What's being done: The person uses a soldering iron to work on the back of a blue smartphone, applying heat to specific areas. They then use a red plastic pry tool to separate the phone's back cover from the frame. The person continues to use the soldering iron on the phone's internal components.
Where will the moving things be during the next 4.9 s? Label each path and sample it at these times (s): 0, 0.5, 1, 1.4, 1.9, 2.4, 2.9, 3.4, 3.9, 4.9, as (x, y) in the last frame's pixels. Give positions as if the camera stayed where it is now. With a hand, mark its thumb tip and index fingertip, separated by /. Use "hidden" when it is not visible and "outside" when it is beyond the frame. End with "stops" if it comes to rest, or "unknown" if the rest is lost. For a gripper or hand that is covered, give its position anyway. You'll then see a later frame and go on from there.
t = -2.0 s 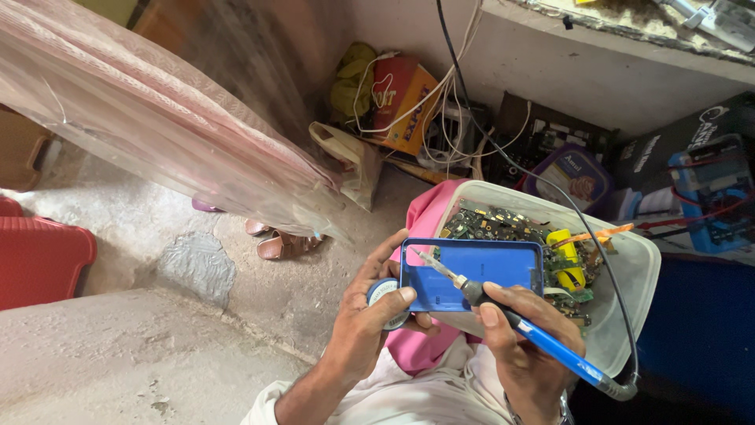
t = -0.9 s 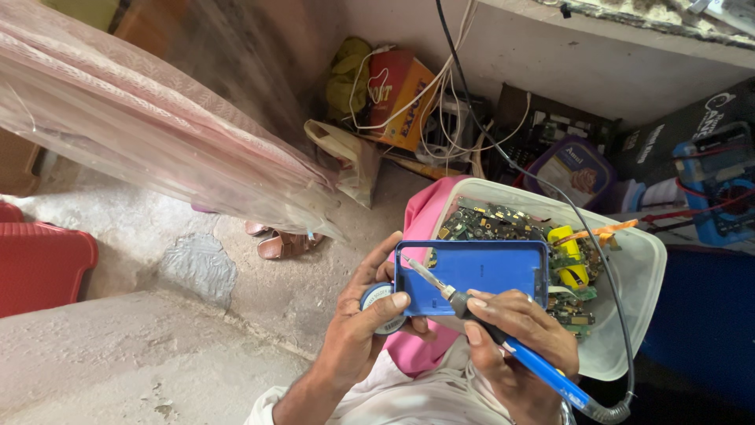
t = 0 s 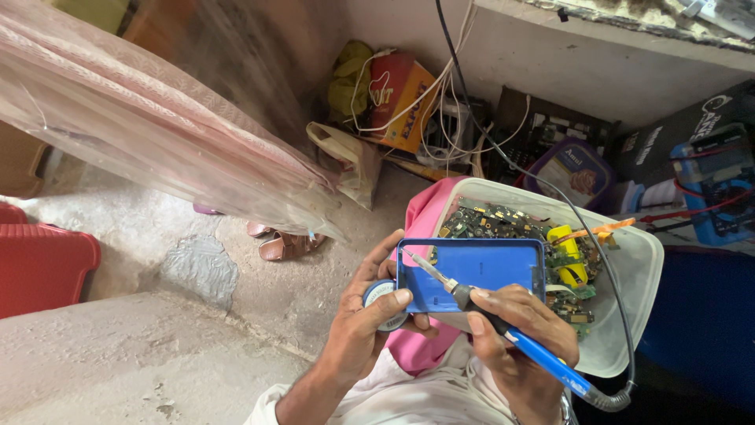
blue phone back cover: (470, 275) (471, 275) (470, 272) (468, 273) (468, 272) (470, 274) (467, 271) (462, 269) (478, 299) (446, 275)
blue soldering iron: (501, 327) (513, 329) (475, 349) (473, 349) (481, 347) (500, 342) (510, 345) (615, 314) (588, 279) outside
small blue solder spool: (382, 305) (382, 303) (380, 305) (379, 306) (381, 306) (380, 307) (381, 307) (374, 325) (385, 328) (391, 282)
left hand: (405, 296)/(401, 238) (404, 295)/(399, 237) (402, 295)/(395, 238) (398, 296)/(393, 238) (400, 297)/(394, 239) (399, 299)/(394, 238) (401, 298)/(391, 237) (392, 313)/(371, 248) (413, 335)/(420, 287) (423, 285)/(422, 240)
right hand: (474, 315)/(482, 291) (477, 316)/(490, 292) (451, 328)/(460, 308) (447, 328)/(455, 309) (452, 328)/(462, 307) (471, 330)/(486, 303) (483, 334)/(495, 310) (582, 302)/(616, 282) (545, 268)/(561, 234) outside

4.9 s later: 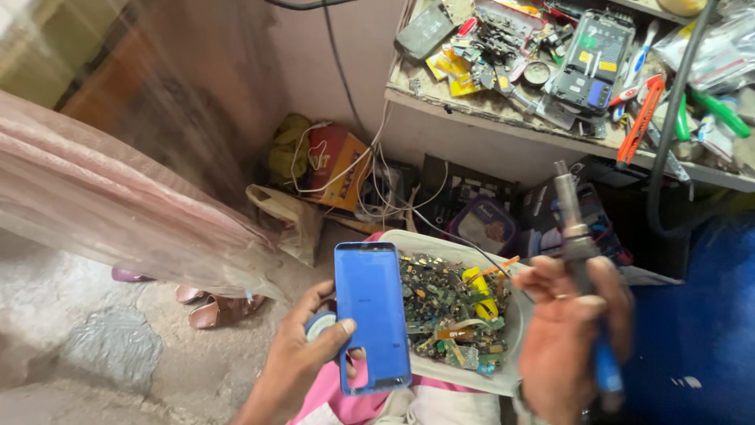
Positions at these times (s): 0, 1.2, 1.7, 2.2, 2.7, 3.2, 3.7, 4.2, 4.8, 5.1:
blue soldering iron: (589, 290) (562, 297) (572, 312) (554, 321) (564, 313) (612, 310) (611, 311) (607, 309) (595, 306) (594, 306)
small blue solder spool: (321, 327) (277, 310) (313, 238) hidden hidden hidden hidden (510, 13) (483, 23) (459, 21)
orange-red utility knife: (641, 120) (641, 120) (641, 120) (641, 120) (641, 120) (655, 106) (672, 88) (527, 29) (504, 45) (493, 45)
left hand: (349, 326)/(349, 286) (304, 301)/(299, 271) (350, 224)/(362, 200) (497, 83)/(518, 82) (542, 65)/(551, 66) (686, 158)/(663, 142) (697, 104)/(716, 85) (548, 2)/outside (513, 15)/(513, 20) (491, 15)/(490, 21)
right hand: (594, 316)/(597, 271) (550, 303)/(558, 275) (557, 316)/(563, 287) (536, 319)/(547, 291) (547, 313)/(558, 282) (582, 314)/(624, 286) (583, 322)/(626, 292) (579, 316)/(622, 286) (567, 311)/(607, 281) (563, 310)/(605, 280)

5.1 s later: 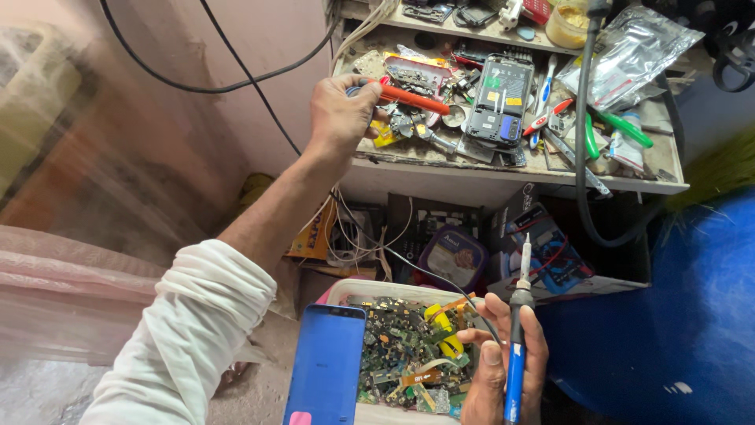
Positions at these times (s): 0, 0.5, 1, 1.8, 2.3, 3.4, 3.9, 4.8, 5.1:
blue soldering iron: (518, 336) (506, 346) (402, 383) (373, 379) stops
small blue solder spool: (355, 91) (248, 146) hidden hidden hidden hidden outside outside outside
orange-red utility knife: (408, 98) (352, 110) (304, 377) (329, 379) (327, 382) (305, 392) (309, 376) (296, 361) (308, 371)
left hand: (381, 82)/(383, 86) (279, 128)/(287, 119) outside/(236, 422) outside outside outside (267, 420)/(254, 408) (251, 403)/(245, 383) (267, 416)/(254, 399)
right hand: (490, 345)/(525, 308) (486, 362)/(514, 323) (370, 385)/(387, 356) (339, 386)/(355, 352) stops

